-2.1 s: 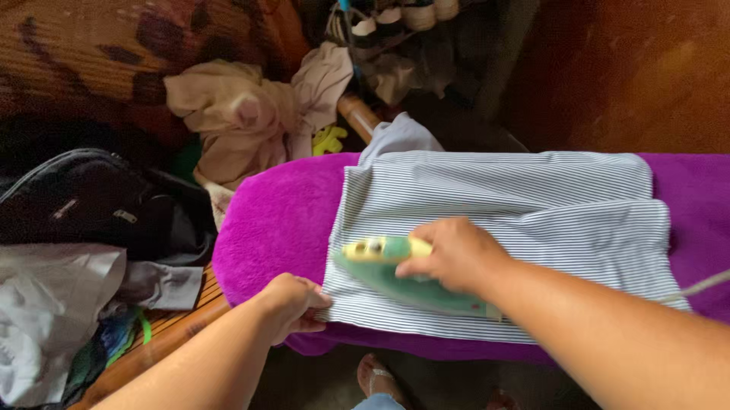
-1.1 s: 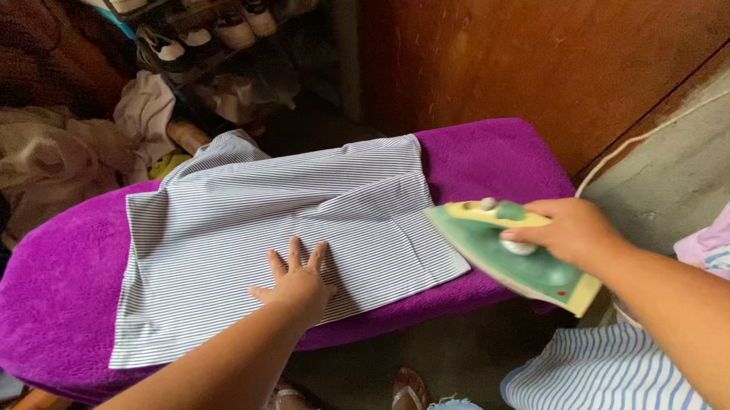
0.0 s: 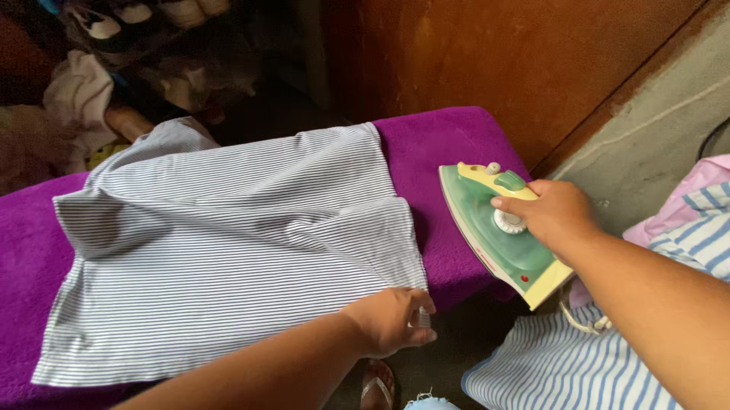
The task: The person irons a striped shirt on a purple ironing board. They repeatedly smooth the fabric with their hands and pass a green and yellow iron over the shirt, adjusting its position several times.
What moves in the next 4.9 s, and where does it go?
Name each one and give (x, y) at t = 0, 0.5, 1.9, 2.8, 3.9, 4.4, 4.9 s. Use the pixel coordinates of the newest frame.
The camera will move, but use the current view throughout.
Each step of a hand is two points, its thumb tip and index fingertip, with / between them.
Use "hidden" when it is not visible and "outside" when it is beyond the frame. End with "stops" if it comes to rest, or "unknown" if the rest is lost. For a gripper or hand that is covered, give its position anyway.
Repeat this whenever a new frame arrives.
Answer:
green and yellow iron: (505, 230) (499, 246) (401, 245) (137, 276) (395, 243) (418, 237) (335, 288)
striped shirt: (240, 251) (261, 245) (254, 250) (280, 245) (262, 239) stops
left hand: (432, 337)/(427, 312) (292, 175)/(304, 173) (116, 240)/(100, 255) (132, 264)/(126, 274) (248, 271)/(251, 231) (302, 297)/(284, 236) (202, 300)/(167, 271)
right hand: (494, 202)/(507, 205) (500, 224)/(502, 216) (435, 228)/(441, 206) (253, 250)/(262, 226) (407, 214)/(422, 201) (422, 198)/(444, 192) (368, 243)/(375, 227)

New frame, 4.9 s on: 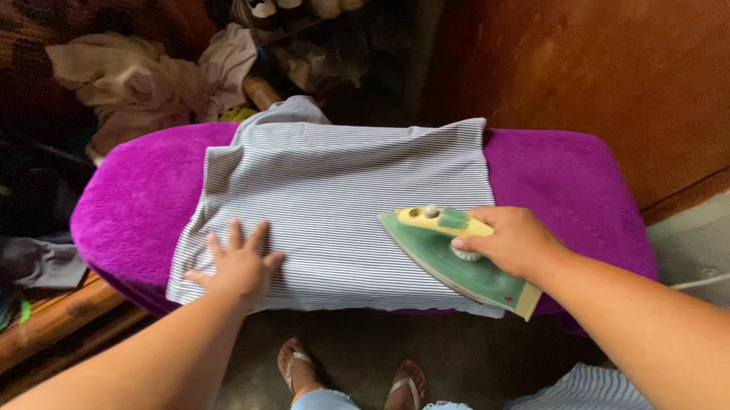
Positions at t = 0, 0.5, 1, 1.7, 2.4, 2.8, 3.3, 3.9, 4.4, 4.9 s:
green and yellow iron: (460, 256) (313, 245) (246, 260) (568, 239) (572, 226) (572, 226) (572, 226) (577, 253) (355, 224) (394, 186)
striped shirt: (348, 216) (361, 212) (376, 213) (340, 211) (364, 209) (378, 200) (366, 237) (360, 216) stops
left hand: (286, 254)/(264, 220) (214, 251)/(214, 260) (191, 244)/(181, 232) (310, 260)/(321, 225) (239, 201)/(216, 198) (207, 184)/(215, 185) (217, 277)/(203, 284) (335, 263)/(349, 225) (248, 236)/(254, 229) (267, 227)/(283, 206)
right hand: (454, 243)/(462, 231) (366, 242)/(369, 231) (289, 273)/(292, 252) (567, 224)/(593, 219) (480, 224)/(489, 237) (537, 194)/(525, 193) (516, 308)/(533, 285) (577, 241)/(609, 230) (360, 226)/(371, 219) (410, 187)/(418, 183)

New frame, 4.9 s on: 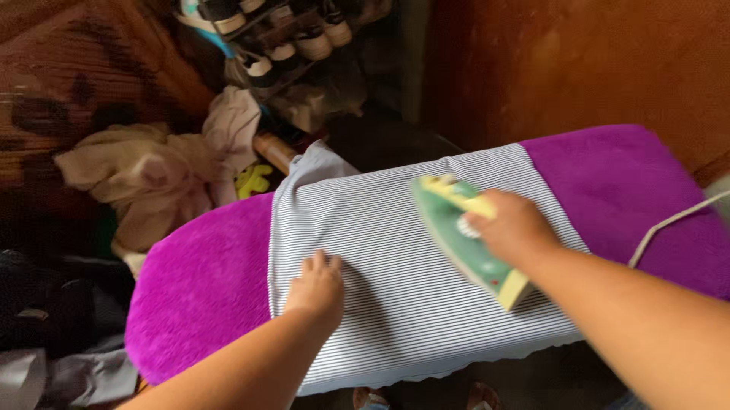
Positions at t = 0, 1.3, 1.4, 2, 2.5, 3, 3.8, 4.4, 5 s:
green and yellow iron: (471, 237) (352, 241) (395, 232) (615, 231) (651, 231) (681, 232) stops
striped shirt: (411, 268) (428, 257) (427, 261) (427, 266) (427, 266) (424, 269) (395, 230) (417, 275) (426, 290)
left hand: (327, 294)/(335, 265) (292, 261)/(290, 265) (291, 264)/(289, 267) (417, 292)/(413, 252) (328, 275)/(310, 253) (283, 186)/(271, 205) (224, 155)/(242, 157) (291, 318)/(287, 311) (302, 398)/(298, 401)
right hand: (469, 219)/(473, 211) (366, 226)/(372, 214) (406, 215)/(412, 205) (607, 208)/(626, 204) (603, 198)/(631, 148) (532, 180)/(556, 173) (525, 123)/(503, 137) (593, 316)/(580, 309) (625, 340)/(619, 338)

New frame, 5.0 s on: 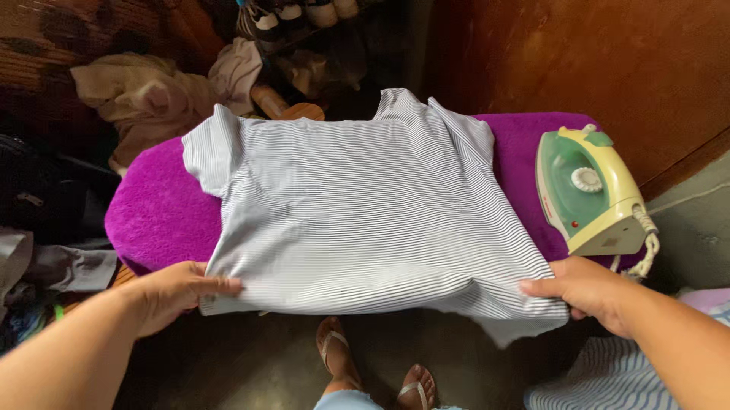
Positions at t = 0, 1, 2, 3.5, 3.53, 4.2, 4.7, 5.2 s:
green and yellow iron: (587, 189) (598, 194) (439, 193) (420, 199) (418, 189) (382, 211) (379, 180) (357, 179)
striped shirt: (365, 216) (381, 211) (359, 191) (359, 191) (359, 191) (359, 191) (372, 190) (371, 194)
left hand: (238, 286)/(235, 294) (283, 247)/(268, 228) (327, 256)/(328, 204) (327, 255)/(328, 198) (327, 254)/(329, 197) (292, 226)/(318, 198) (259, 207)/(247, 219) (255, 198)/(253, 210)
right hand: (523, 284)/(523, 288) (597, 192)/(624, 179) (441, 181)/(447, 167) (428, 193)/(438, 184) (426, 182)/(437, 173) (392, 209)/(401, 196) (382, 171)/(393, 165) (361, 170)/(371, 163)

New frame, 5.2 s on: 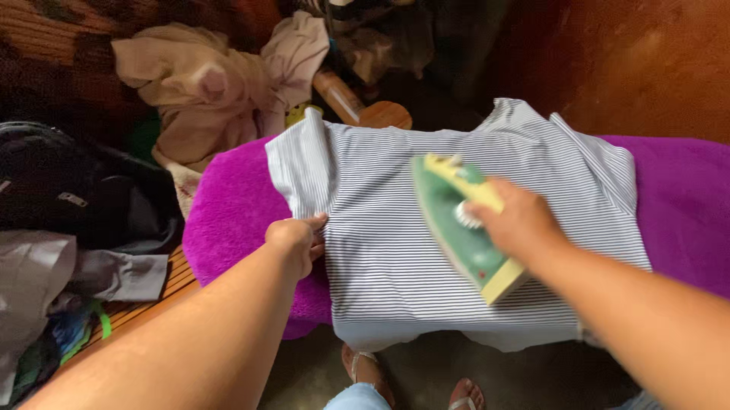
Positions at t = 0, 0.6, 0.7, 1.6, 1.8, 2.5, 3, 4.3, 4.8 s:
green and yellow iron: (470, 225) (394, 227) (393, 198) (312, 163) (306, 154) (580, 235) (601, 222) (644, 264) (661, 249)
left hand: (322, 217)/(317, 228) (292, 185)/(284, 187) (288, 192)/(273, 191) (273, 185)/(269, 188) (273, 188)/(267, 191) (383, 214)/(391, 173) (291, 204)/(239, 227) (447, 277)/(413, 202) (440, 281)/(410, 202)
right hand: (465, 207)/(471, 196) (409, 239)/(406, 208) (413, 203)/(419, 180) (362, 189)/(359, 164) (346, 175)/(345, 156) (573, 236)/(587, 218) (567, 217)/(569, 202) (574, 262)/(571, 230) (567, 233)/(567, 205)

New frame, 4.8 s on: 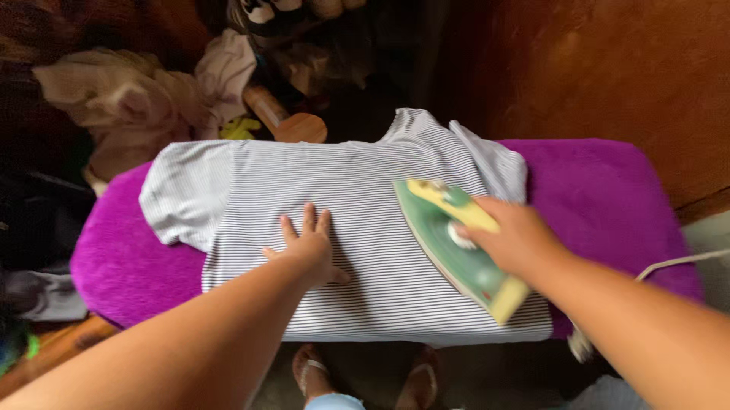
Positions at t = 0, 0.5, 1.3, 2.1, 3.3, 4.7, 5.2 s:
green and yellow iron: (460, 245) (435, 265) (679, 292) (669, 278) (669, 278) (548, 233) (483, 199)
striped shirt: (365, 233) (365, 233) (365, 233) (352, 250) (356, 237) (348, 242) (348, 242)
left hand: (349, 285)/(325, 209) (346, 285)/(322, 208) (414, 258)/(406, 225) (206, 251)/(205, 256) (485, 292)/(496, 241) (367, 247)/(360, 223) (371, 253)/(357, 205)
right hand: (457, 232)/(464, 204) (429, 250)/(427, 220) (658, 268)/(686, 268) (496, 235)/(485, 239) (520, 305)/(545, 293) (528, 230)/(525, 208) (466, 178)/(472, 163)

